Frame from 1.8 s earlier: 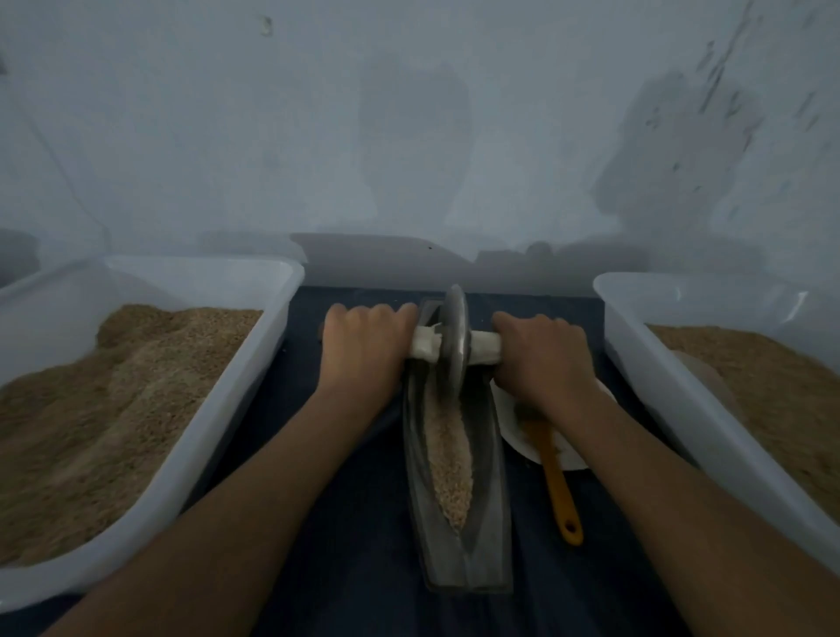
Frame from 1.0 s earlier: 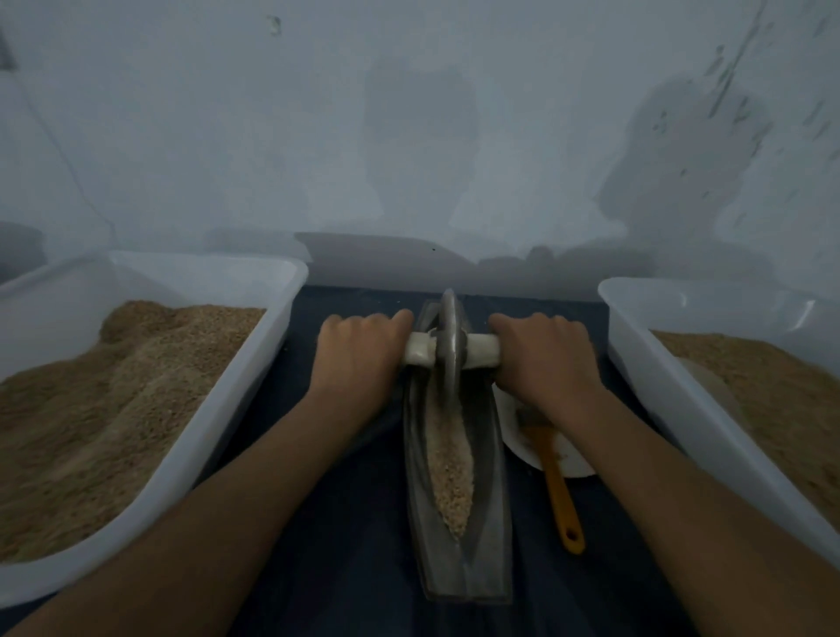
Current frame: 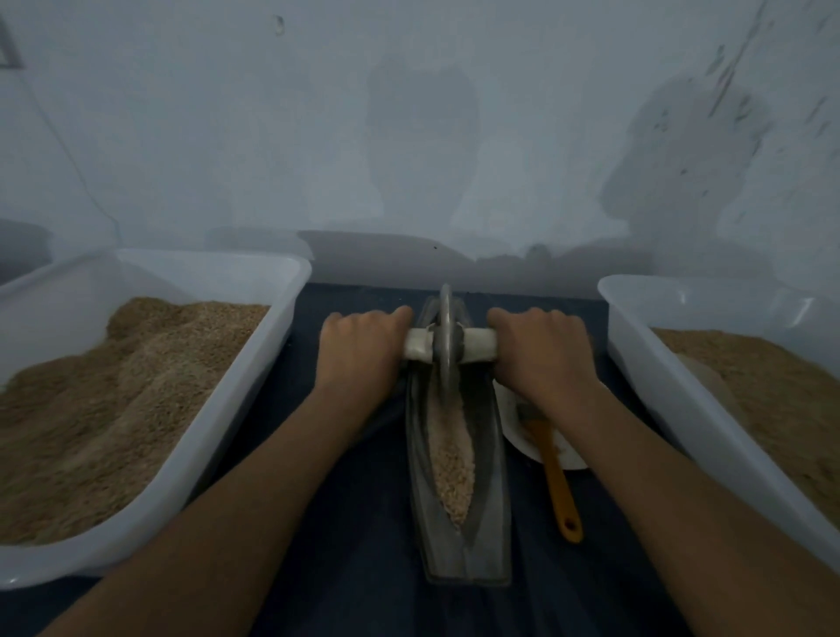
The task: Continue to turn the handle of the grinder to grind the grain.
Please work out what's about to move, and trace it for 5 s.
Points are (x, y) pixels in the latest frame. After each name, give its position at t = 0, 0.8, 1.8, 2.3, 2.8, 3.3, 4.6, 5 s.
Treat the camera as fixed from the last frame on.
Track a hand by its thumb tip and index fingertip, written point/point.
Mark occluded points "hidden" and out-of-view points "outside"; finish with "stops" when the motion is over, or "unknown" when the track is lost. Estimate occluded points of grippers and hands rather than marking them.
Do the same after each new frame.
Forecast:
metal grinding wheel with white-wrapped handles: (448, 344) (450, 346) (454, 354) (450, 398) (452, 378) (452, 362) (461, 420) (448, 359)
left hand: (398, 338)/(393, 334) (396, 345)/(393, 335) (407, 355)/(400, 344) (377, 423)/(386, 393) (390, 391)/(394, 371) (394, 362)/(394, 351) (364, 417)/(381, 415) (389, 362)/(390, 355)
right hand: (494, 361)/(505, 344) (497, 355)/(506, 342) (503, 368)/(510, 355) (519, 415)/(525, 396) (521, 392)/(520, 380) (511, 369)/(512, 357) (531, 436)/(536, 416) (509, 369)/(513, 356)

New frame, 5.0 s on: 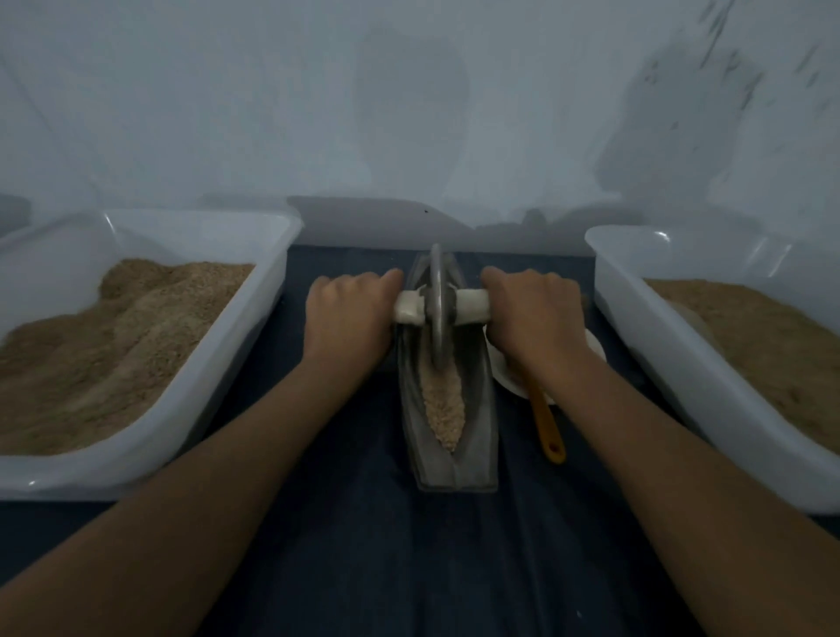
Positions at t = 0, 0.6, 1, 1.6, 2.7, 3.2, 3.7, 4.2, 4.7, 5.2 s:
metal grinding wheel with white-wrapped handles: (438, 306) (441, 303) (442, 328) (446, 314) (442, 321) (446, 348) (446, 354) (442, 339) (445, 310) (448, 314)
left hand: (382, 311)/(381, 303) (382, 309)/(382, 300) (362, 345)/(375, 325) (389, 318)/(388, 309) (384, 321)/(384, 312) (384, 368)/(394, 349) (373, 385)/(394, 370) (379, 357)/(390, 339) (376, 311)/(375, 303) (378, 322)/(375, 309)
right hand: (498, 315)/(501, 301) (494, 315)/(499, 301) (518, 339)/(513, 322) (502, 331)/(505, 317) (504, 326)/(503, 324) (510, 368)/(511, 363) (519, 378)/(520, 373) (509, 353)/(511, 350) (500, 312)/(498, 306) (501, 318)/(502, 314)

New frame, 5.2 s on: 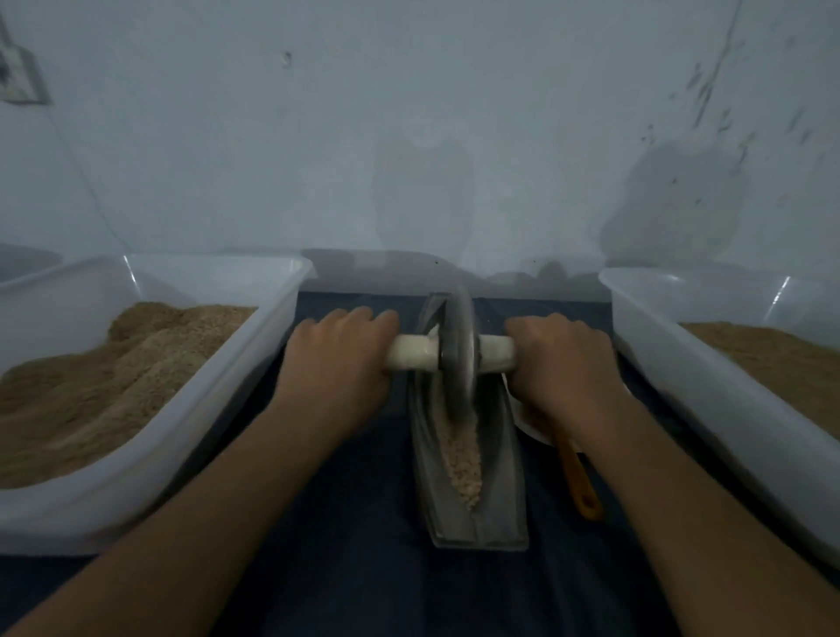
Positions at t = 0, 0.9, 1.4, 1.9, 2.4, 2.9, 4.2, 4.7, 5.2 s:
metal grinding wheel with white-wrapped handles: (461, 352) (455, 364) (456, 346) (450, 360) (463, 391) (462, 387) (459, 388) (455, 366) (459, 345)
left hand: (387, 361)/(385, 345) (380, 373)/(386, 363) (384, 348)/(387, 335) (382, 366)/(380, 359) (377, 423)/(386, 407) (375, 417)/(380, 405) (378, 425)/(382, 406) (385, 377)/(391, 362) (386, 347)/(384, 337)
right hand: (517, 357)/(518, 352) (521, 380)/(522, 373) (520, 346)/(517, 339) (522, 361)/(513, 360) (534, 417)/(535, 413) (533, 416)/(531, 409) (528, 413)/(530, 406) (527, 372)/(522, 369) (526, 345)/(520, 342)

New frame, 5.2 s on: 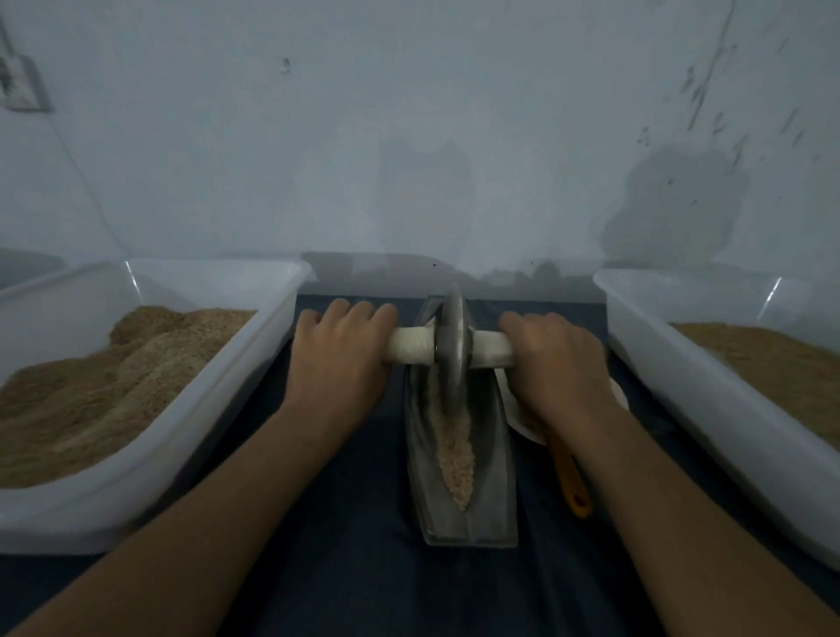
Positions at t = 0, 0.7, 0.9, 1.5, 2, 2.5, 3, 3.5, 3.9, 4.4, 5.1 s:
metal grinding wheel with white-wrapped handles: (454, 347) (451, 355) (453, 388) (453, 385) (450, 360) (449, 355) (448, 376) (457, 391) (448, 363) (448, 361) (454, 357)
left hand: (383, 349)/(380, 340) (389, 356)/(379, 350) (386, 415)/(382, 397) (386, 413)/(381, 396) (390, 367)/(390, 357) (387, 354)/(380, 347) (387, 393)/(387, 379) (376, 423)/(378, 405) (386, 368)/(382, 358) (391, 362)/(385, 354) (387, 354)/(385, 348)
right hand: (520, 347)/(514, 343) (516, 358)/(510, 351) (512, 416)/(522, 405) (510, 407)/(520, 397) (512, 363)/(510, 358) (519, 354)/(512, 349) (519, 380)/(524, 378) (527, 427)/(528, 414) (512, 360)/(512, 359) (514, 359)/(508, 356) (516, 362)/(517, 354)

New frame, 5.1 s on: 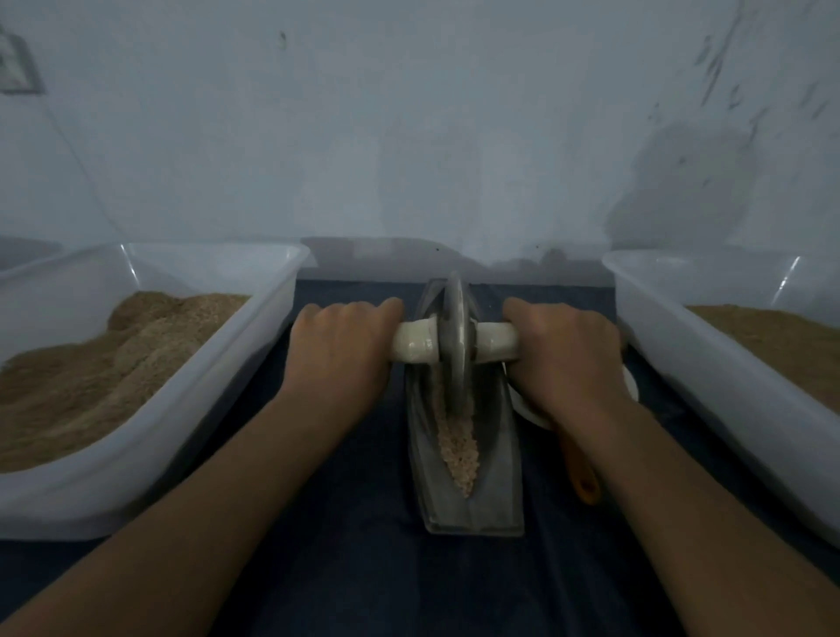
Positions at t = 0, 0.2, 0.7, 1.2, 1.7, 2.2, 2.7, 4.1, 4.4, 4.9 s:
metal grinding wheel with white-wrapped handles: (457, 340) (454, 363) (455, 344) (455, 346) (457, 366) (459, 374) (454, 357) (457, 370) (458, 348) (462, 354)
left hand: (389, 337)/(386, 330) (381, 386)/(385, 368) (388, 343)/(384, 334) (389, 347)/(384, 339) (386, 391)/(386, 376) (375, 409)/(376, 393) (386, 372)/(381, 360) (374, 402)/(378, 385) (392, 351)/(385, 345) (391, 358)/(393, 346)
right hand: (521, 345)/(522, 337) (518, 378)/(524, 370) (516, 343)/(519, 340) (518, 343)/(518, 342) (526, 385)/(524, 378) (526, 395)/(529, 388) (516, 364)/(527, 362) (525, 389)/(530, 381) (516, 348)/(517, 343) (519, 362)/(519, 361)

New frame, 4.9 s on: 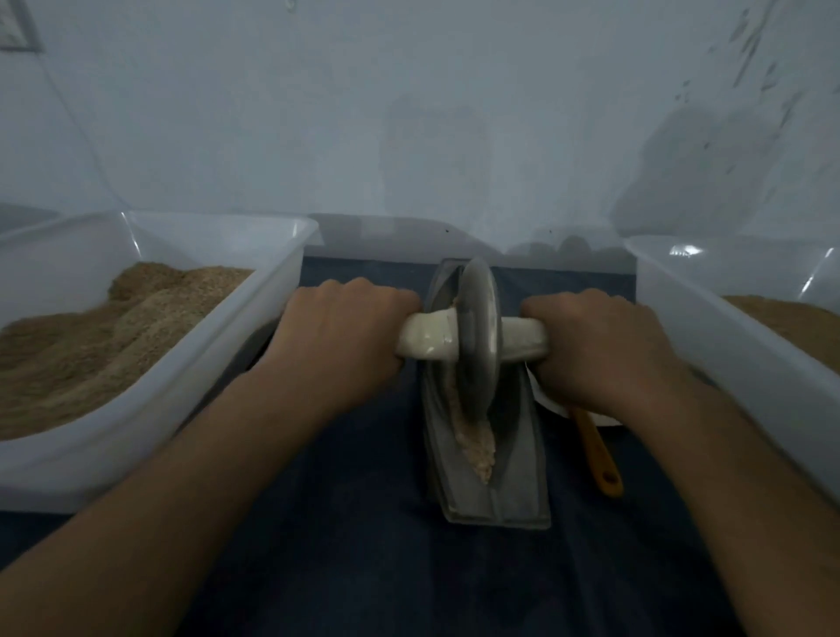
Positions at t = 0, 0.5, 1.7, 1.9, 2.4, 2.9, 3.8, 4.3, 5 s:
metal grinding wheel with white-wrapped handles: (478, 336) (482, 357) (478, 362) (474, 332) (475, 357) (475, 353) (465, 337) (472, 356) (476, 352)
left hand: (403, 338)/(406, 326) (391, 378)/(401, 360) (385, 396)/(388, 382) (398, 339)/(402, 317) (403, 395)/(391, 372) (405, 376)/(394, 361) (408, 355)/(400, 340) (408, 390)/(393, 373) (417, 382)/(405, 369)
right hand: (537, 347)/(538, 345) (544, 388)/(550, 382) (545, 390)/(543, 378) (536, 337)/(538, 335) (546, 380)/(535, 367) (546, 374)/(540, 363) (538, 338)/(541, 334) (547, 373)/(544, 364) (541, 368)/(541, 361)

